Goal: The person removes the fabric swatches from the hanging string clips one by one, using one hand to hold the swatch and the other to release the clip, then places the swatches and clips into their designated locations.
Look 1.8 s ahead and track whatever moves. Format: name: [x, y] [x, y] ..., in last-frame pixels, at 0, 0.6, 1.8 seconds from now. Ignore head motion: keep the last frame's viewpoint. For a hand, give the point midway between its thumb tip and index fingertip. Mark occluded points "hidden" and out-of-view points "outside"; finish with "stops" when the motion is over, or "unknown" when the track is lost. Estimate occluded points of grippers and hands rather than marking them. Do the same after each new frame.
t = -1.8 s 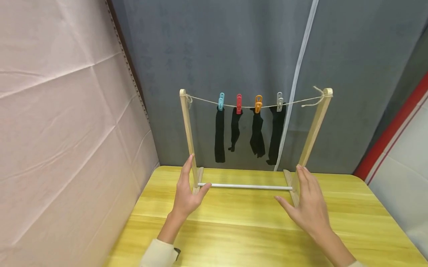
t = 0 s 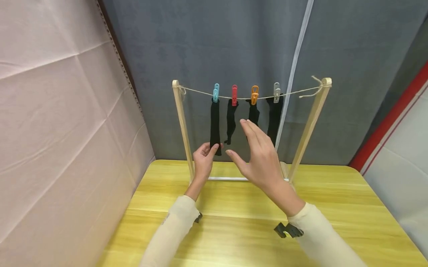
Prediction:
right hand: [234, 138] [219, 103] [215, 90]

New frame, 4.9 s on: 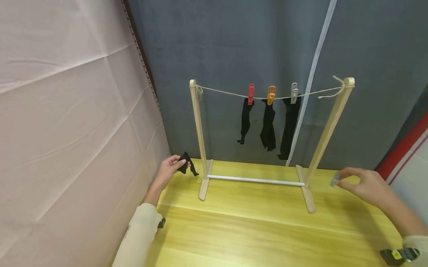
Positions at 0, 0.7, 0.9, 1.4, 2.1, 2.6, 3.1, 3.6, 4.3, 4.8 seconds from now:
light blue clothespin: [335, 179] [354, 218] [355, 221] [349, 219] [349, 224] [350, 226] [350, 230] stops
long straight black fabric strip: [187, 163] [185, 193] [185, 197] [184, 204] [182, 207] stops
left hand: [184, 162] [175, 200] [174, 207] [172, 216] [171, 200] [177, 176] [185, 166] [201, 164] [224, 162] [236, 147]
right hand: [337, 180] [352, 212] [351, 215] [347, 226] [347, 229] [338, 217] [330, 195] [320, 180] [293, 180] [269, 170]

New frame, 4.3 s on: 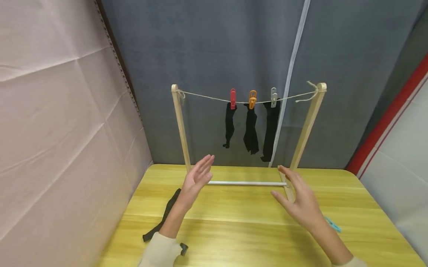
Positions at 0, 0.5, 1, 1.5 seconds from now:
left hand: [209, 166] [221, 151] [225, 140] [227, 138]
right hand: [276, 181] [254, 172] [249, 163] [245, 145]

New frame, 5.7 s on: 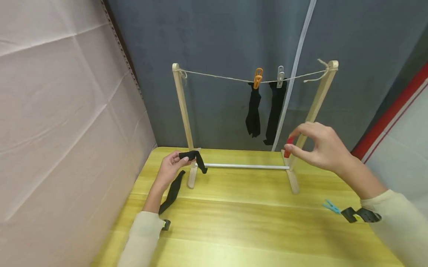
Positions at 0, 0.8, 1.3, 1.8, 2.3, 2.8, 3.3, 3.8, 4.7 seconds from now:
red clothespin: [289, 147] [303, 185] [329, 193] [332, 196] [335, 200] [338, 208] [338, 208] hidden hidden
narrow ragged black fabric strip: [196, 156] [172, 169] [164, 183] stops
left hand: [186, 159] [161, 178] [151, 204] [148, 196] [156, 176] [168, 168] [185, 161] [210, 159] [236, 148]
right hand: [291, 145] [303, 186] [330, 198] [332, 203] [332, 204] [328, 191] [326, 167] [316, 166] [289, 150]

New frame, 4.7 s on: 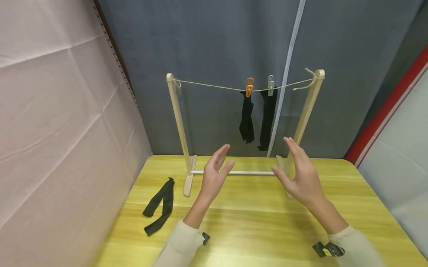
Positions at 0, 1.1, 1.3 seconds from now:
left hand: [230, 154] [250, 133] [251, 134]
right hand: [281, 155] [260, 116] [254, 109]

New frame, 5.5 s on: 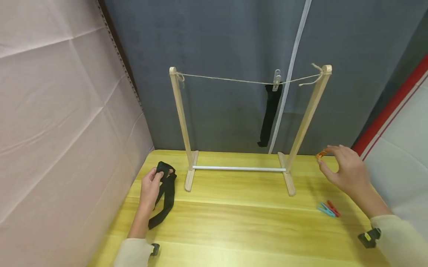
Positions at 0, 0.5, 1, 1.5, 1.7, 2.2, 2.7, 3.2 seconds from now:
orange clothespin: [321, 154] [328, 175] [336, 187] [333, 191] [332, 193] [333, 196] [335, 200] [335, 200]
wide ragged black fabric swatch: [165, 171] [155, 185] [153, 194] [156, 195] [171, 189] stops
left hand: [164, 171] [149, 196] [146, 212] [142, 206] [142, 194] [153, 177] [166, 164] [196, 160]
right hand: [325, 156] [328, 178] [333, 189] [330, 194] [329, 195] [329, 187] [336, 160] [324, 147]

